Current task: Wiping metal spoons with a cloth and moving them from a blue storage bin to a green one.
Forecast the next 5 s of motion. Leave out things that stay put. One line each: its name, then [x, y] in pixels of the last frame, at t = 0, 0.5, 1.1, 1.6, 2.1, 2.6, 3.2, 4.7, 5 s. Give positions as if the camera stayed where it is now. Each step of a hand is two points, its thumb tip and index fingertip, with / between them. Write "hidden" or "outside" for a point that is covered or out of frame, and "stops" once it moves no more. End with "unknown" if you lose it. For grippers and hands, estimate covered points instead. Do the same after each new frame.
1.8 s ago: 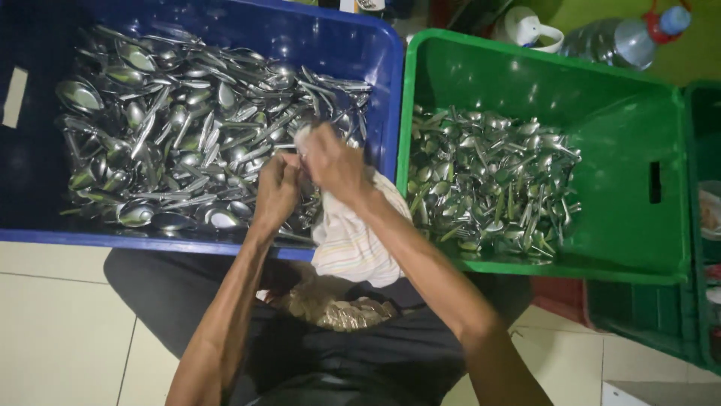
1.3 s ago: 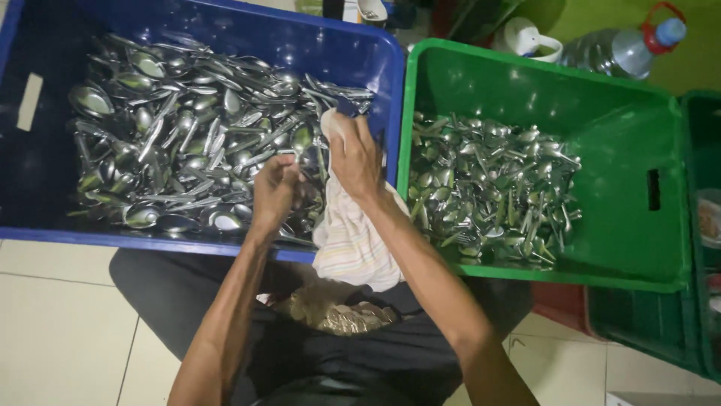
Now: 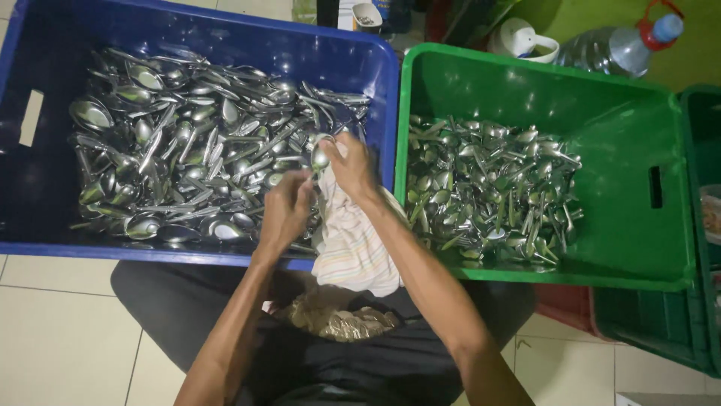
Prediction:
white striped cloth: [351, 240] [357, 246] [352, 238] [351, 247] [353, 256] [353, 254] [355, 260] [347, 247] [349, 249]
metal spoon: [315, 167] [300, 165] [302, 157] [331, 174] [320, 155] [322, 152] [298, 157] hidden hidden
metal spoon: hidden hidden hidden hidden hidden hidden hidden [288, 141] [301, 159]
left hand: [311, 182]/[313, 176] [299, 181]/[307, 188] [302, 175]/[315, 180] [325, 177]/[305, 161] [310, 121]/[334, 133] [328, 122]/[345, 135] [289, 136]/[302, 136] [288, 156]/[298, 164] [303, 171]/[311, 184]
right hand: [323, 143]/[326, 140] [301, 170]/[296, 161] [331, 139]/[332, 147] [341, 142]/[340, 146] [290, 159]/[305, 154] [308, 158]/[310, 150] [304, 191]/[307, 181] [331, 155]/[327, 154] [308, 156]/[309, 152]

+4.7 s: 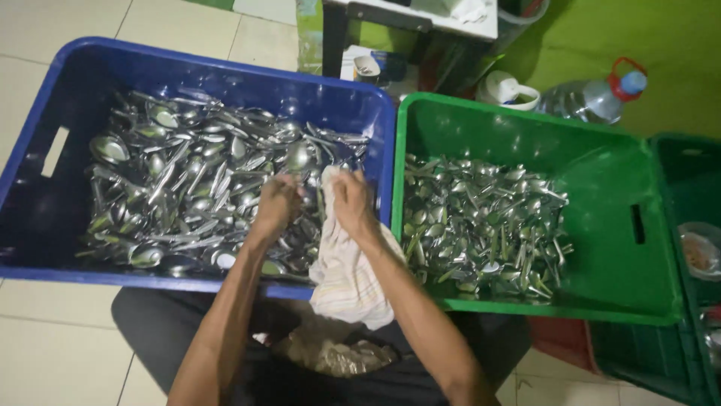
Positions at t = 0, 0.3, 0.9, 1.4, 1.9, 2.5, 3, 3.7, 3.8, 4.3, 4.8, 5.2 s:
metal spoon: [294, 169] [307, 185] [301, 192] [314, 174] [304, 212] [287, 193] [294, 137] hidden hidden hidden hidden hidden
metal spoon: hidden hidden hidden hidden hidden hidden hidden hidden hidden [284, 202] [291, 183] [303, 187]
left hand: [294, 183]/[303, 191] [308, 197]/[316, 209] [295, 197]/[302, 198] [308, 199]/[306, 198] [285, 173]/[301, 166] [270, 160]/[292, 174] [249, 109]/[271, 108] [332, 184]/[335, 178] [328, 183]/[330, 173] [292, 204]/[280, 189] [283, 193]/[301, 207] [298, 203]/[308, 215]
right hand: [335, 182]/[331, 181] [313, 183]/[314, 179] [310, 168]/[313, 171] [312, 172]/[316, 164] [321, 176]/[316, 169] [290, 218]/[288, 210] [296, 234]/[308, 251] [295, 250]/[304, 249] [296, 243]/[305, 245] [314, 227]/[316, 213] [347, 153]/[352, 145] [304, 203]/[301, 199]

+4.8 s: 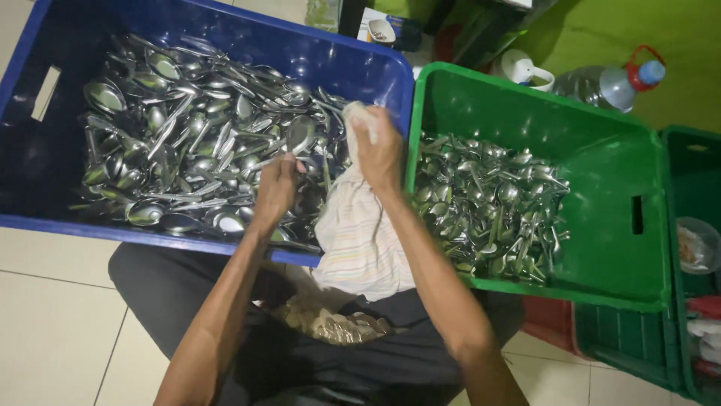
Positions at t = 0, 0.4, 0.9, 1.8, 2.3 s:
metal spoon: [295, 147] [308, 152] [316, 163] [320, 159] [324, 166]
left hand: [287, 156]/[304, 173] [302, 168]/[310, 181] [308, 168]/[318, 191] [319, 167]/[326, 195] [326, 129]/[309, 107]
right hand: [358, 119]/[364, 111] [308, 168]/[305, 164] [333, 138]/[332, 133] [334, 140]/[322, 149] [323, 149]/[312, 144]

